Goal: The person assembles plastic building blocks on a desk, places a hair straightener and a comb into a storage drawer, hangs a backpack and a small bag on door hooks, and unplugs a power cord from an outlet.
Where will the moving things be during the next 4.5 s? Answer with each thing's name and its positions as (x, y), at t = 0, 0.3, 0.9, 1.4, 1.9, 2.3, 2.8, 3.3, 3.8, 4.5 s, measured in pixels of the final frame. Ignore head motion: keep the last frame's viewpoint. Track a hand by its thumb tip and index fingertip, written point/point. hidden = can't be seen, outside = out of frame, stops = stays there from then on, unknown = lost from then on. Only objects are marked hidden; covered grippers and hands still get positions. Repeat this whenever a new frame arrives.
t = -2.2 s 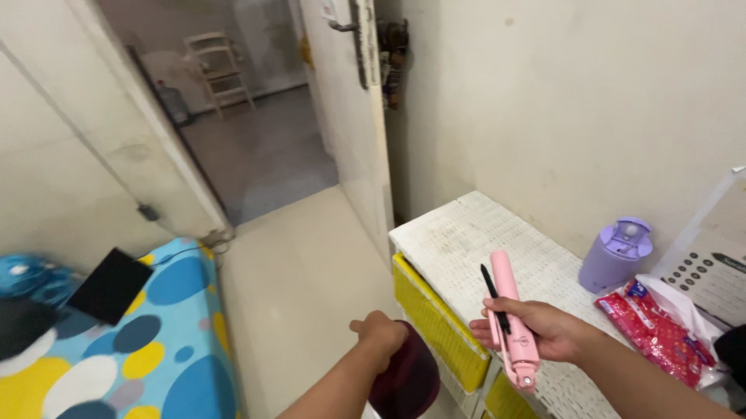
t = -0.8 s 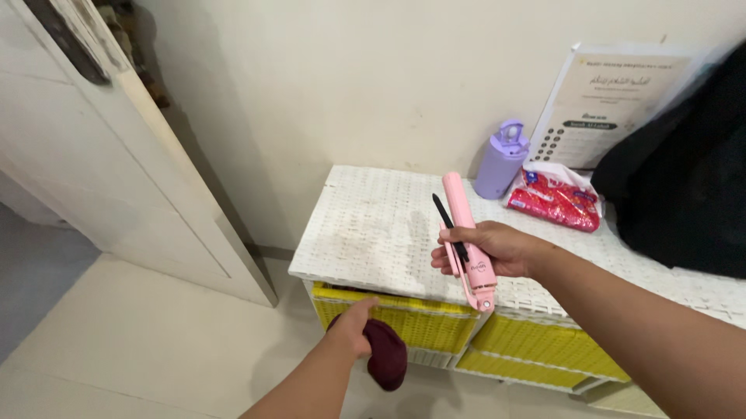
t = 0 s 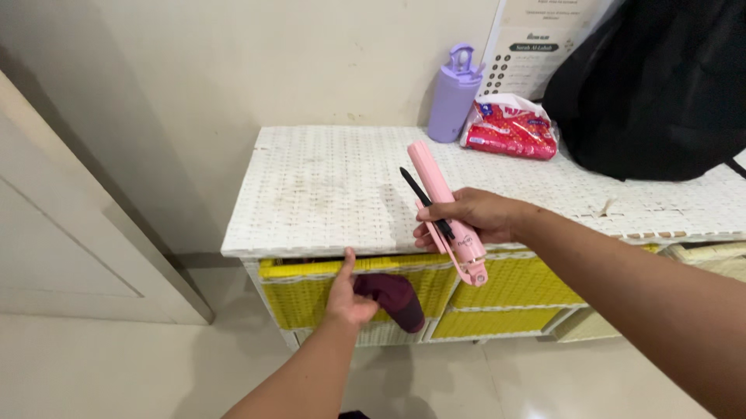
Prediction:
pink hair straightener with black comb: (445, 214) (435, 215) (406, 280) (374, 301) (376, 289) hidden hidden hidden hidden hidden
maroon cap: (392, 299) (390, 318) (399, 371) (401, 365) (401, 342) (398, 292) (430, 282) (462, 227) (520, 259) (611, 294)
yellow wicker drawer: (356, 294) (356, 312) (370, 355) (368, 348) (367, 335) (365, 294) stops
yellow wicker drawer: (525, 280) (525, 280) (525, 280) (525, 280) (525, 280) (525, 280) (525, 280) (536, 285) (581, 333) (572, 345)
left hand: (348, 249)/(372, 260) (344, 262)/(371, 264) (350, 318)/(369, 321) (354, 317)/(372, 320) (370, 315)/(369, 312) (371, 279)/(370, 274) (403, 246)/(408, 241) (428, 213)/(431, 188) (482, 251)/(472, 234) (538, 263)/(522, 250)
right hand: (421, 213)/(418, 223) (416, 232)/(417, 233) (407, 299)/(398, 267) (415, 309)/(400, 278) (441, 295)/(474, 289) (425, 287)/(422, 265) (540, 269)/(521, 276) (586, 250)/(556, 246) (583, 310)/(562, 310) (571, 293)/(565, 270)

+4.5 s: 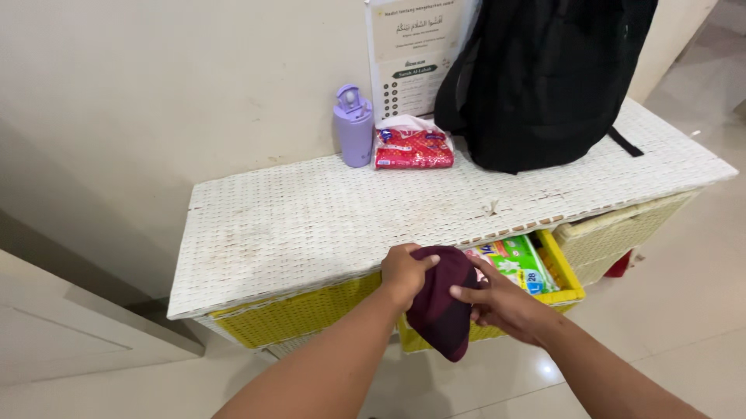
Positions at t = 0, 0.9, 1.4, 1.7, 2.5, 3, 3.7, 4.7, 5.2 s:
maroon cap: (443, 300) (441, 263) (440, 260) (444, 255) (443, 253) (443, 253) hidden hidden hidden
yellow wicker drawer: (495, 327) (495, 327) (495, 327) (495, 327) (499, 325) (495, 286) (468, 269) (486, 242) hidden
left hand: (437, 261)/(424, 251) (447, 303)/(441, 276) (444, 299)/(436, 267) (449, 314)/(447, 301) (428, 271)/(422, 239) (432, 268)/(426, 236) (424, 264)/(421, 241) (468, 130)/(447, 115) (554, 14)/outside
right hand: (460, 286)/(465, 261) (449, 289)/(452, 260) (452, 279)/(452, 249) (475, 321)/(458, 295) (531, 284)/(504, 288) (527, 237)/(500, 253) (514, 220)/(487, 238) (583, 70)/(561, 97) outside

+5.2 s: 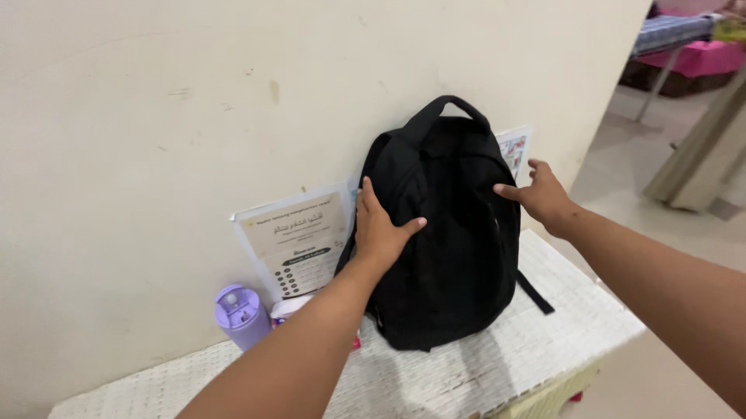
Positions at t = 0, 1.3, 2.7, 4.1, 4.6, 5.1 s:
black backpack: (443, 230) (441, 255) outside outside outside outside
left hand: (423, 222)/(361, 176) (335, 200)/(341, 200) unknown
right hand: (496, 189)/(532, 161) (473, 115)/(471, 128) outside outside outside outside

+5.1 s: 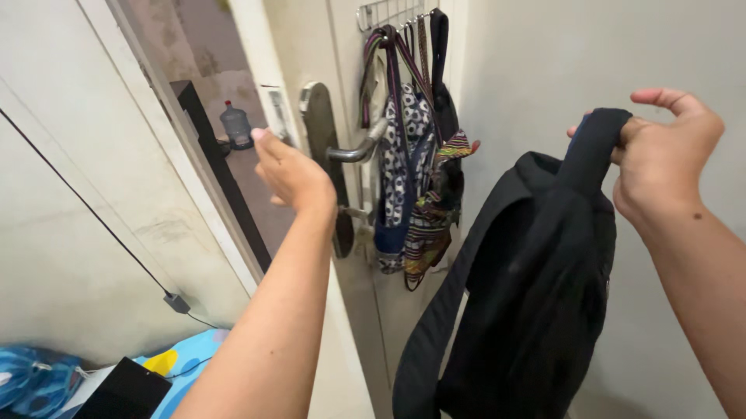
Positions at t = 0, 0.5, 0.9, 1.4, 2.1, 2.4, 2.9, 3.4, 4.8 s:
black backpack: (525, 291) (594, 230) (547, 170) (492, 159) (512, 162) (513, 176) (408, 233) stops
white door with metal handle: (367, 175) (397, 163) (424, 140) (412, 133) (434, 132) (422, 145) (345, 183) (338, 201) (313, 186)
left hand: (260, 134)/(272, 136) (259, 133)/(270, 143) (259, 138)/(267, 153) (248, 144)/(253, 161) (274, 133)/(271, 143) (281, 135)/(274, 140) (308, 155)/(310, 153) (348, 182)/(344, 168) (366, 211)/(340, 168)
right hand: (617, 126)/(637, 95) (629, 53)/(642, 28) (550, 15)/(550, 4) (470, 27)/(467, 25) (493, 54)/(501, 36) (479, 92)/(493, 74) (440, 129)/(433, 126) (367, 199)/(388, 159) (384, 232)/(429, 166)

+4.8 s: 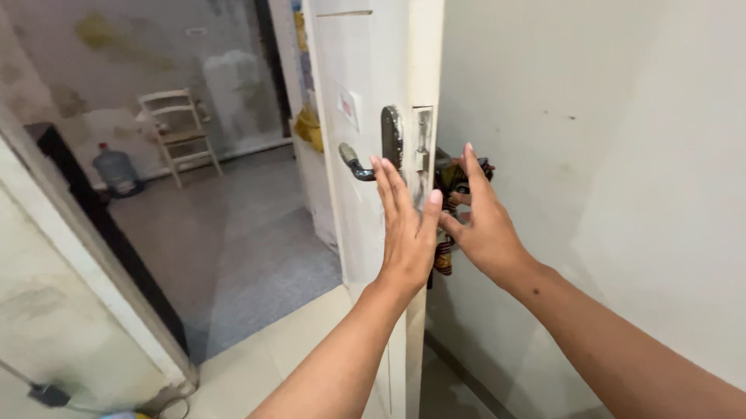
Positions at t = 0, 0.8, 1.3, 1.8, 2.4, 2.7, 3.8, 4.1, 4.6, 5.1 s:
white door with metal handle: (379, 175) outside stops
left hand: (435, 191)/(384, 159) (396, 227)/(351, 200) (399, 250)/(354, 230) (616, 388)/(571, 329) unknown
right hand: (437, 216)/(472, 147) (484, 247)/(547, 191) (521, 276)/(598, 222) outside unknown

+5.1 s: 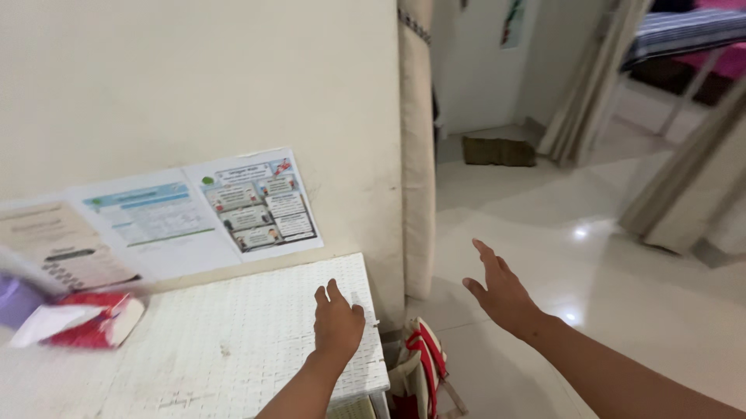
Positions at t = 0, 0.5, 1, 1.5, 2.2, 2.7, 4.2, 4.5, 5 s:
small cream bag with red straps: (417, 372) (417, 372) (417, 372) (417, 372) (412, 371) (438, 362) outside outside outside
left hand: (357, 309)/(329, 282) (357, 298)/(317, 283) (347, 316)/(307, 304) (355, 341)/(313, 336) (356, 342)/(314, 332) (373, 343)/(339, 336) outside outside outside
right hand: (466, 282)/(477, 243) (465, 258)/(460, 217) (438, 259)/(432, 220) (410, 316)/(404, 284) (418, 347)/(403, 343) (437, 307)/(427, 310) (25, 301)/outside outside outside

